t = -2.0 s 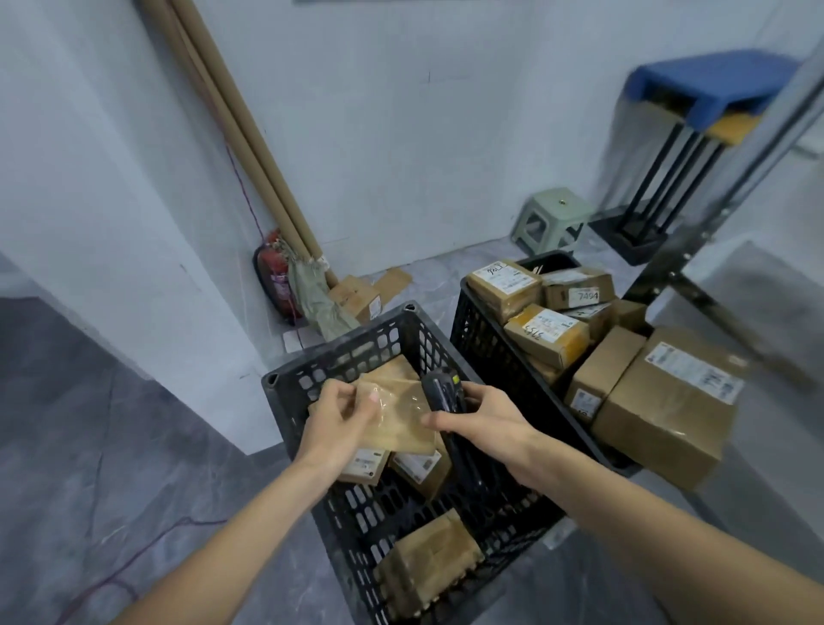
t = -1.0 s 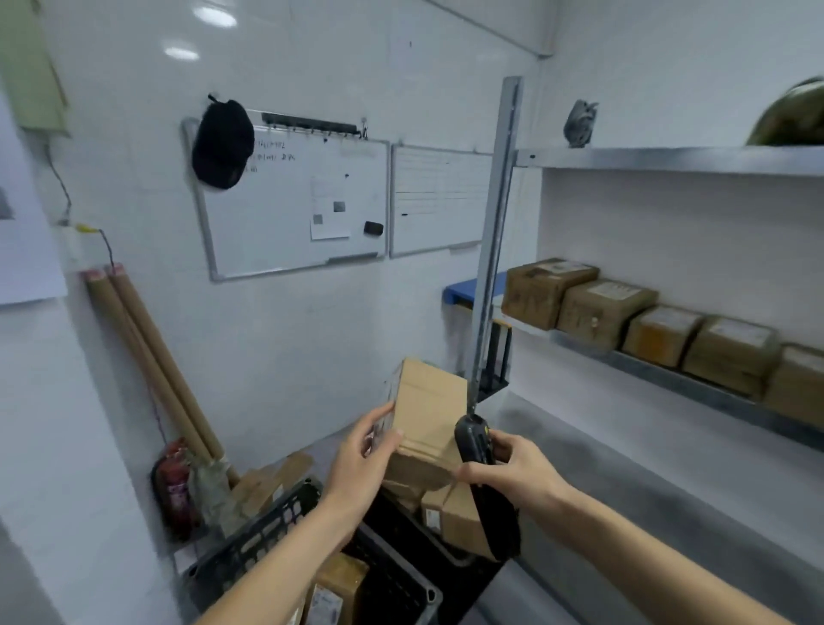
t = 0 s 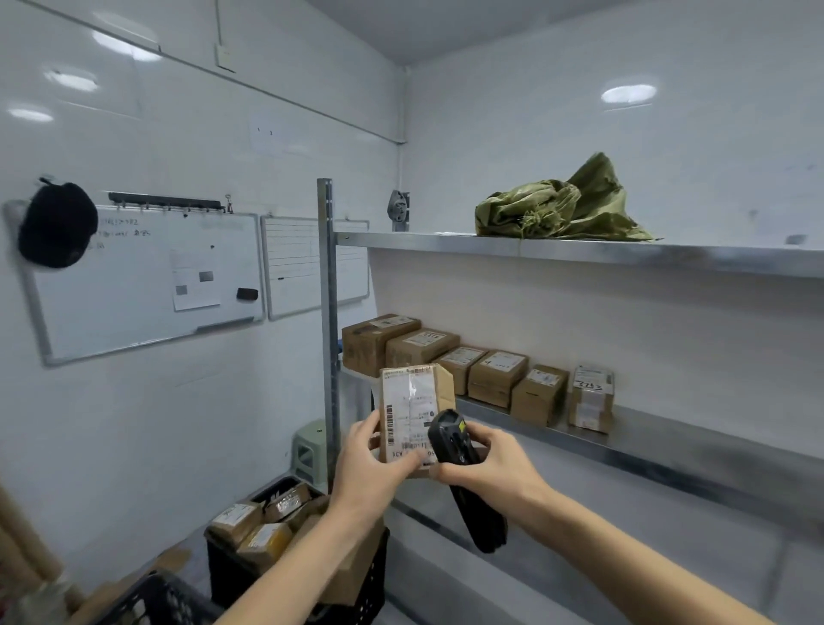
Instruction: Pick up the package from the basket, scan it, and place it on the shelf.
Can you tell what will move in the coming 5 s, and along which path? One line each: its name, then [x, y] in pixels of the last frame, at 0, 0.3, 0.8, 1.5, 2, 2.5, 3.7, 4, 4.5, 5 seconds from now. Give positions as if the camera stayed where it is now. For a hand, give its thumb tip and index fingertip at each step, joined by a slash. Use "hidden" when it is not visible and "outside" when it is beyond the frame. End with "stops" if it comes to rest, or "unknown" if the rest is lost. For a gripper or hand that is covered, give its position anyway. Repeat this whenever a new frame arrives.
black handheld barcode scanner: [466, 479] [509, 472] [523, 475] [580, 501] [637, 520] [674, 534] outside outside [736, 463] [713, 434]
cardboard box with white shipping label: [416, 417] [453, 411] [469, 396] [478, 410] [503, 435] [533, 442] [736, 464] [745, 453] [676, 419] [663, 401]
left hand: [423, 452]/[386, 404] [422, 429]/[420, 393] [438, 413]/[439, 400] [452, 409]/[452, 396] [479, 427]/[484, 414] [508, 434]/[510, 420] [684, 440]/[681, 460] [706, 450]/[702, 458] [659, 412]/[644, 420] [646, 393]/[630, 401]
right hand: [434, 477]/[432, 437] [475, 457]/[475, 430] [489, 440]/[488, 417] [527, 493]/[548, 460] [602, 531]/[626, 483] [639, 546]/[659, 496] [784, 546]/[769, 495] [794, 523]/[781, 483] [698, 451]/[698, 435] [684, 427]/[681, 412]

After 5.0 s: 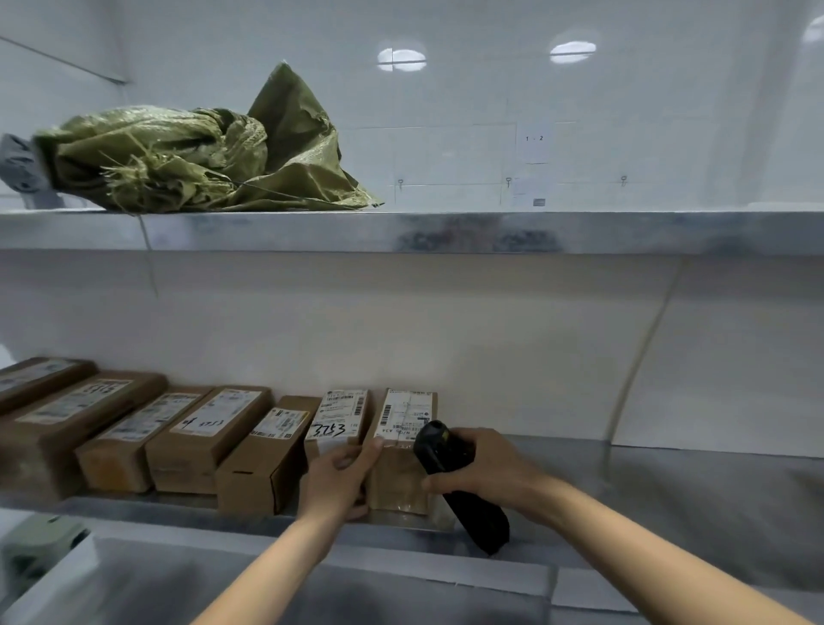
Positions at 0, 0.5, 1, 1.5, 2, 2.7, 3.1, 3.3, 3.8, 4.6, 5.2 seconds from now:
black handheld barcode scanner: [461, 486] [469, 475] [439, 486] outside hidden outside outside outside outside outside outside
left hand: [383, 440]/[372, 448] [376, 426]/[363, 435] [319, 450]/[303, 435] outside unknown
right hand: [426, 490]/[427, 456] [435, 481]/[436, 453] [395, 495]/[406, 459] outside unknown

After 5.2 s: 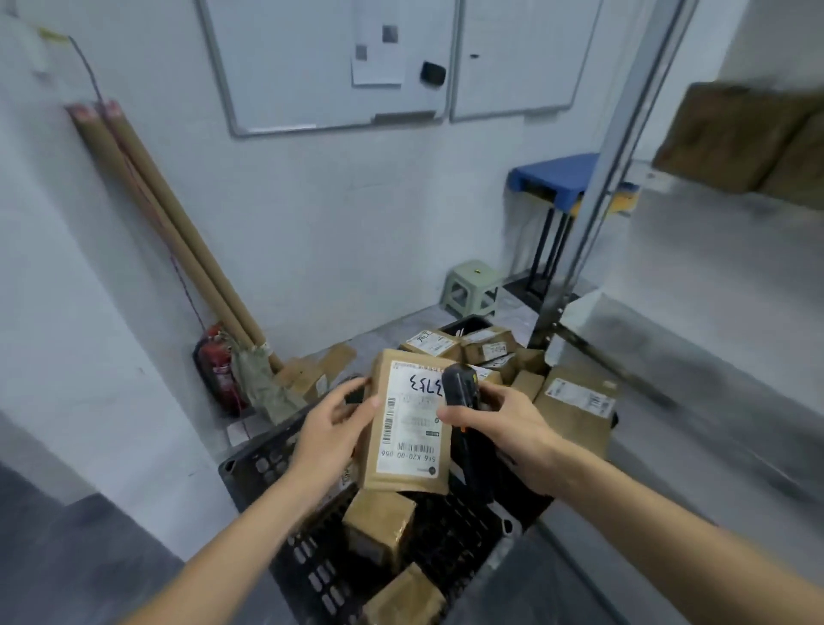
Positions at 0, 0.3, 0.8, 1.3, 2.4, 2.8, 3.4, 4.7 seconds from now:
black handheld barcode scanner: [469, 429] [675, 471] outside hidden hidden hidden hidden hidden
cardboard box with label marked 3753: [409, 421] [583, 408] outside hidden hidden hidden hidden hidden
left hand: [381, 398]/[373, 376] [524, 367]/[519, 354] outside unknown
right hand: [440, 419]/[447, 392] [626, 453]/[618, 401] outside unknown

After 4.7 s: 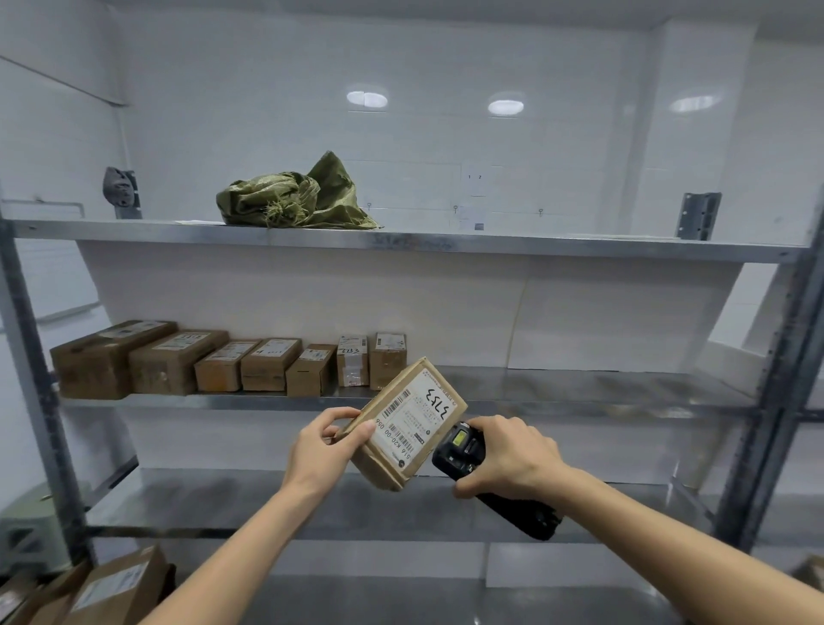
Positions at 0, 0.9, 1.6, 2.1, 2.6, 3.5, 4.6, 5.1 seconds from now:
black handheld barcode scanner: [494, 481] [528, 435] [497, 399] [480, 390] [474, 379] [480, 378] outside outside
cardboard box with label marked 3753: [406, 424] [469, 384] [452, 373] [440, 369] [437, 362] [436, 359] hidden hidden
left hand: [372, 418]/[363, 412] [446, 409]/[439, 388] [436, 392]/[426, 373] [425, 382]/[422, 370] [423, 373]/[418, 363] [420, 370]/[407, 364] outside outside
right hand: [454, 489]/[468, 450] [494, 435]/[493, 385] [476, 401]/[469, 370] [461, 390]/[456, 368] [456, 380]/[451, 358] [464, 378]/[462, 357] outside outside

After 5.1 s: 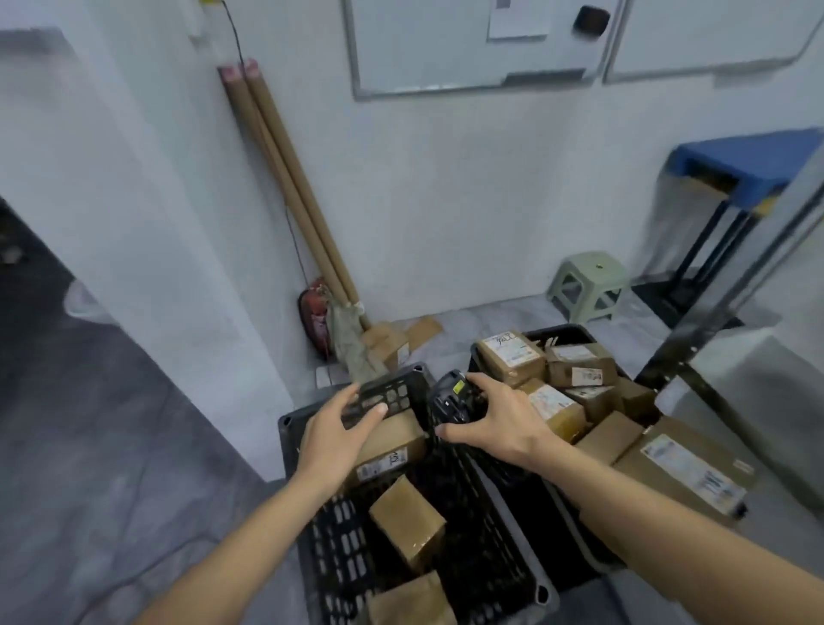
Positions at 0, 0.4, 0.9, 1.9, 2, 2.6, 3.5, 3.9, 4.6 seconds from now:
black handheld barcode scanner: [471, 419] [435, 483] [445, 529] [426, 511] [428, 502] [463, 440] outside hidden hidden
cardboard box with blue Chinese lettering: [408, 519] [408, 519] [399, 520] [390, 493] [392, 480] [420, 373] outside hidden hidden
left hand: [386, 402]/[363, 378] [366, 482]/[349, 468] [395, 503]/[380, 488] [374, 481]/[367, 491] [374, 481]/[369, 469] [392, 408]/[394, 380] [613, 114]/[595, 36] unknown
right hand: [439, 431]/[458, 377] [410, 490]/[434, 462] [417, 519]/[447, 507] [401, 502]/[420, 490] [402, 495]/[420, 482] [412, 425]/[444, 404] outside unknown

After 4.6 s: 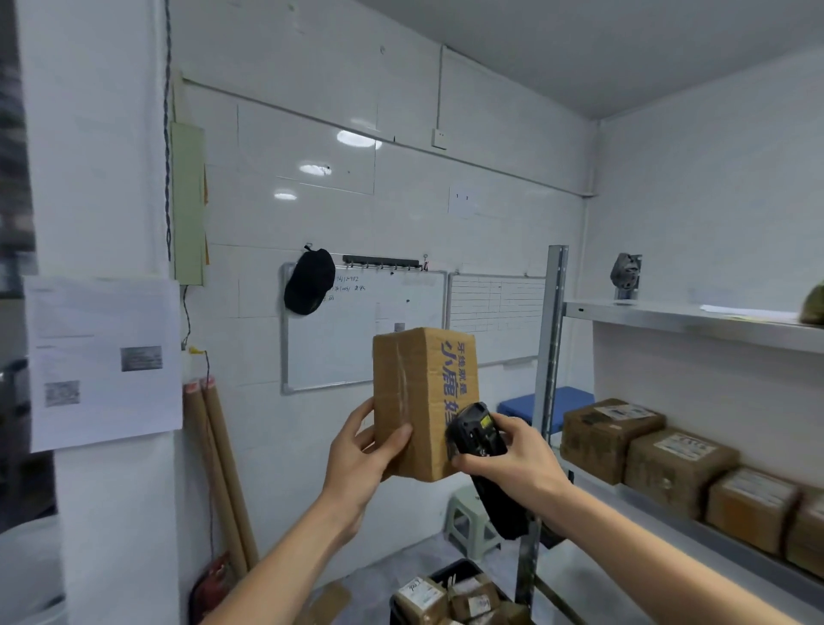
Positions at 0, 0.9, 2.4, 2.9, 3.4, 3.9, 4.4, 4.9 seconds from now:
black handheld barcode scanner: [488, 470] [504, 474] [632, 538] outside hidden hidden hidden hidden
cardboard box with blue Chinese lettering: [425, 403] [447, 398] [548, 435] outside hidden hidden hidden hidden
left hand: [410, 430]/[387, 397] [411, 412]/[413, 400] [513, 466]/[496, 441] outside/[765, 511] unknown
right hand: [451, 463]/[463, 432] [474, 456]/[480, 425] [585, 504]/[597, 467] outside unknown

